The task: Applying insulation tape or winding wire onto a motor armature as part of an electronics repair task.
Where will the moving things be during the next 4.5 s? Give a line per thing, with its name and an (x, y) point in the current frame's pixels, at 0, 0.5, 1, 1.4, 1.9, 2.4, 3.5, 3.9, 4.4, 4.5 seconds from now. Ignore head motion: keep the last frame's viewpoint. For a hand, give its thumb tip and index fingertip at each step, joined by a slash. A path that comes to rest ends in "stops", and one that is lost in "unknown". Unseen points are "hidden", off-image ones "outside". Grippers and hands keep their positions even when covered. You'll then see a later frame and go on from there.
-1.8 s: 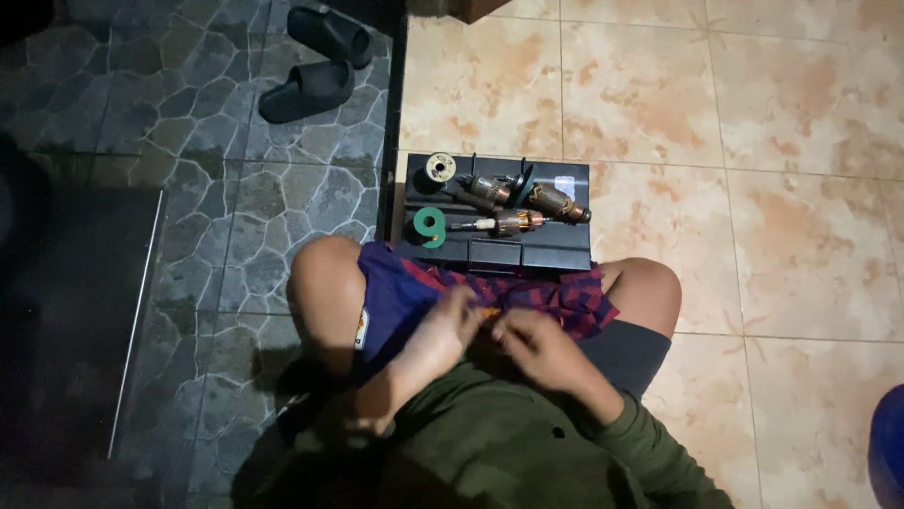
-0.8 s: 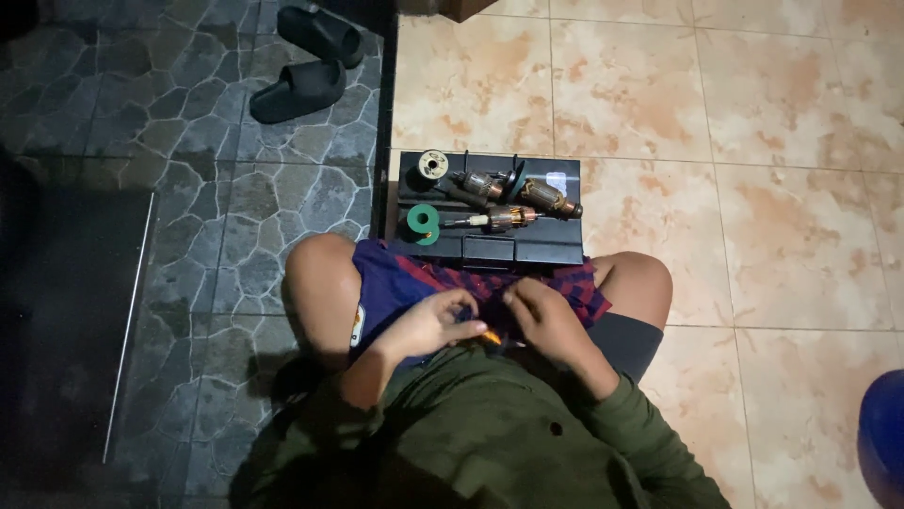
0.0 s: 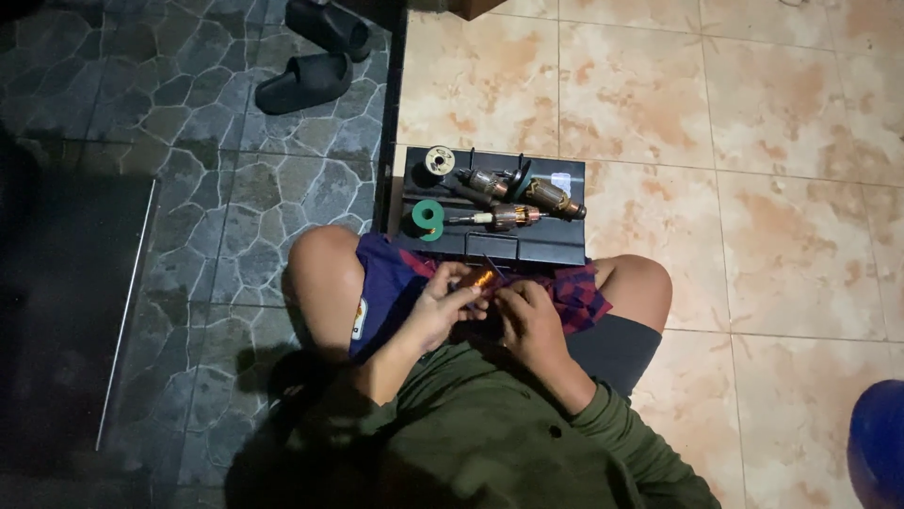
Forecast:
blue spool of copper wire: (482, 280) (462, 280) (461, 271) (470, 281) (465, 276) (468, 277) (471, 278) stops
left hand: (478, 287)/(468, 274) (484, 285)/(478, 278) (485, 280)/(481, 273) (497, 292)/(487, 280) (488, 281)/(477, 272) (489, 276)/(480, 267) (498, 282)/(492, 279) (503, 293)/(498, 286) (498, 297)/(488, 289) (498, 298)/(491, 289)
right hand: (500, 303)/(496, 297) (505, 292)/(511, 263) (503, 295)/(509, 271) (505, 278)/(513, 264) (513, 280)/(521, 267) (500, 293)/(508, 281) (496, 288)/(498, 288) (502, 289)/(506, 282) (501, 291)/(502, 287) (501, 293)/(504, 292)

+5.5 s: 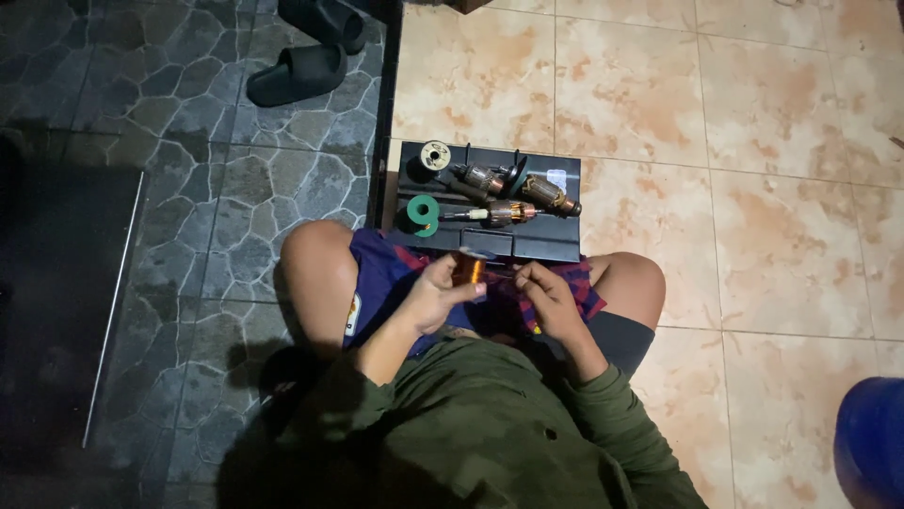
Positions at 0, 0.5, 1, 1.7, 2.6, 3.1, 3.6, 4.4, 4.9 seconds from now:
blue spool of copper wire: (473, 270) (480, 258) (474, 237) (490, 248) (491, 260) (477, 257) (481, 249) (471, 202) (494, 240)
motor armature with white shaft sleeve: (500, 213) (500, 213) (500, 213) (495, 194) (494, 180) (485, 191) (495, 179) stops
left hand: (484, 291)/(475, 268) (481, 273)/(468, 254) (476, 251)/(462, 236) (492, 236)/(481, 234) (491, 241)/(488, 248) (478, 242)/(478, 248) (477, 234)/(477, 243) (474, 206)/(456, 208) (492, 235)/(487, 231)
right hand: (519, 278)/(514, 288) (502, 285)/(500, 278) (489, 255)/(494, 257) (491, 223)/(484, 212) (496, 203)/(499, 195) (498, 205)/(501, 204) (497, 201)/(498, 198) (507, 210)/(507, 211) (508, 204)/(513, 197)

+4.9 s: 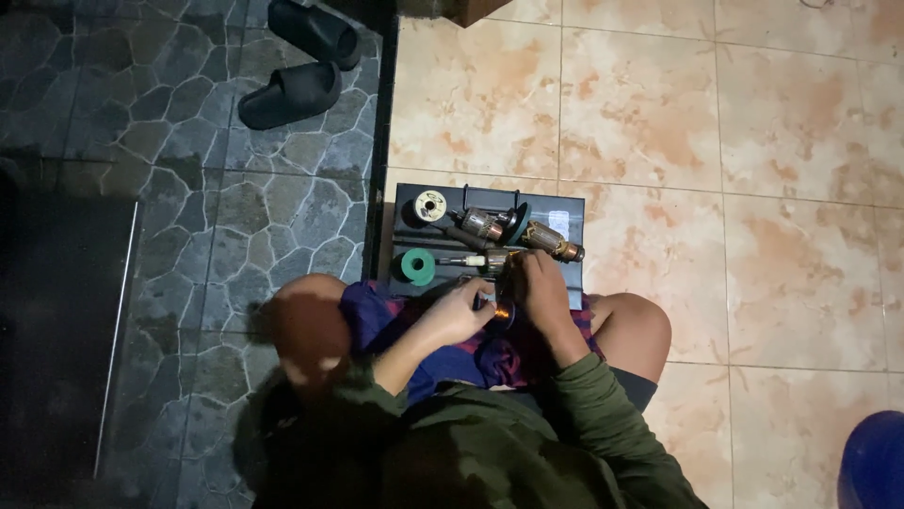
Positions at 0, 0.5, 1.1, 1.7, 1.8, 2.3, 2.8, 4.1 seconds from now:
blue spool of copper wire: (499, 311) (498, 307) (491, 309) (468, 263) (476, 280) (500, 316) (488, 333) (473, 343)
left hand: (496, 310)/(493, 297) (493, 310)/(491, 299) (490, 311)/(486, 298) (461, 270)/(456, 264) (465, 276)/(465, 270) (500, 292)/(502, 299) (487, 307)/(486, 322) (471, 320)/(470, 329)
right hand: (514, 271)/(519, 264) (514, 265)/(517, 265) (509, 266)/(510, 265) (492, 298)/(493, 296) (496, 296)/(496, 292) (515, 274)/(510, 257) (511, 262)/(513, 252) (495, 278)/(499, 280)

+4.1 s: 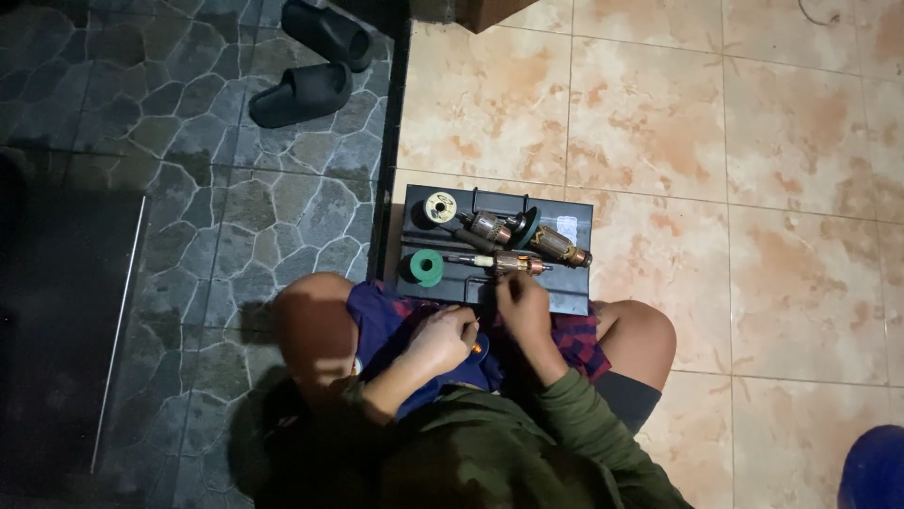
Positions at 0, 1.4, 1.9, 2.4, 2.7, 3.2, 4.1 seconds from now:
blue spool of copper wire: (476, 346) (495, 350) (474, 355) (467, 356) (470, 358) (477, 361) (462, 367)
left hand: (475, 323)/(473, 332) (498, 332)/(498, 333) (475, 335)/(476, 336) (470, 336)/(469, 342) (467, 322)/(465, 326) (480, 345)/(478, 349) (463, 351)/(464, 354)
right hand: (499, 281)/(503, 283) (526, 273)/(526, 275) (501, 276)/(503, 277) (524, 301)/(516, 301) (557, 288)/(554, 290) (555, 274)/(553, 285) (526, 259)/(517, 265)

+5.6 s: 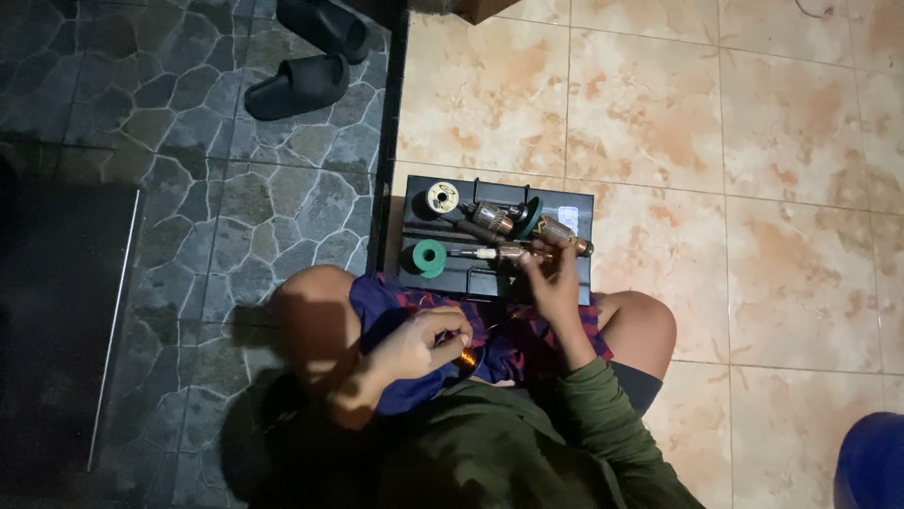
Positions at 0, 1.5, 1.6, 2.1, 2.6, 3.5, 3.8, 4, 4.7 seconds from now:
right hand: (527, 254)/(545, 244) (505, 260)/(513, 253) (502, 257)/(508, 254) (506, 274)/(510, 273) (551, 260)/(551, 259) (519, 260)/(519, 262) (511, 267)/(525, 236) (502, 267)/(512, 257) (499, 260)/(499, 251)

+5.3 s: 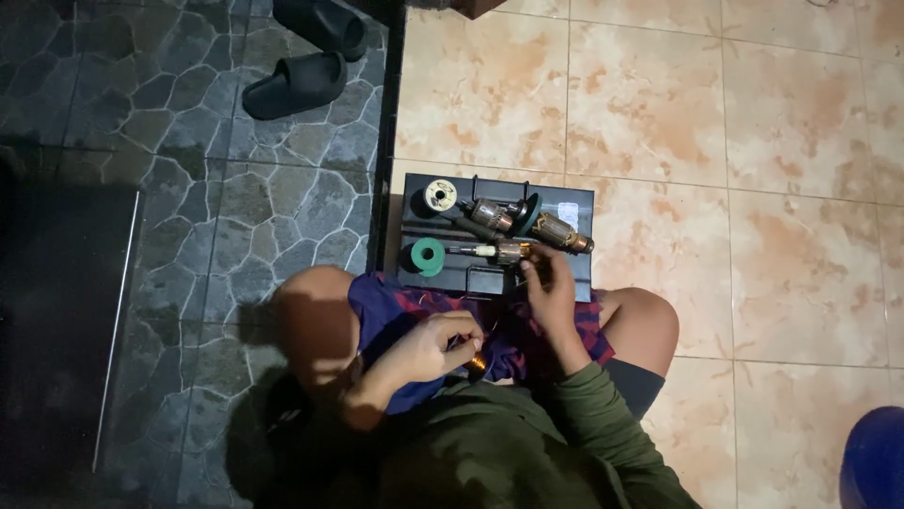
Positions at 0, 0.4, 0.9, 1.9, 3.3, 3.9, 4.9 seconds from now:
right hand: (525, 263)/(536, 251) (526, 263)/(530, 258) (497, 257)/(498, 258) (520, 262)/(545, 239) (565, 249)/(563, 246) (503, 254)/(507, 252) (510, 261)/(528, 251)

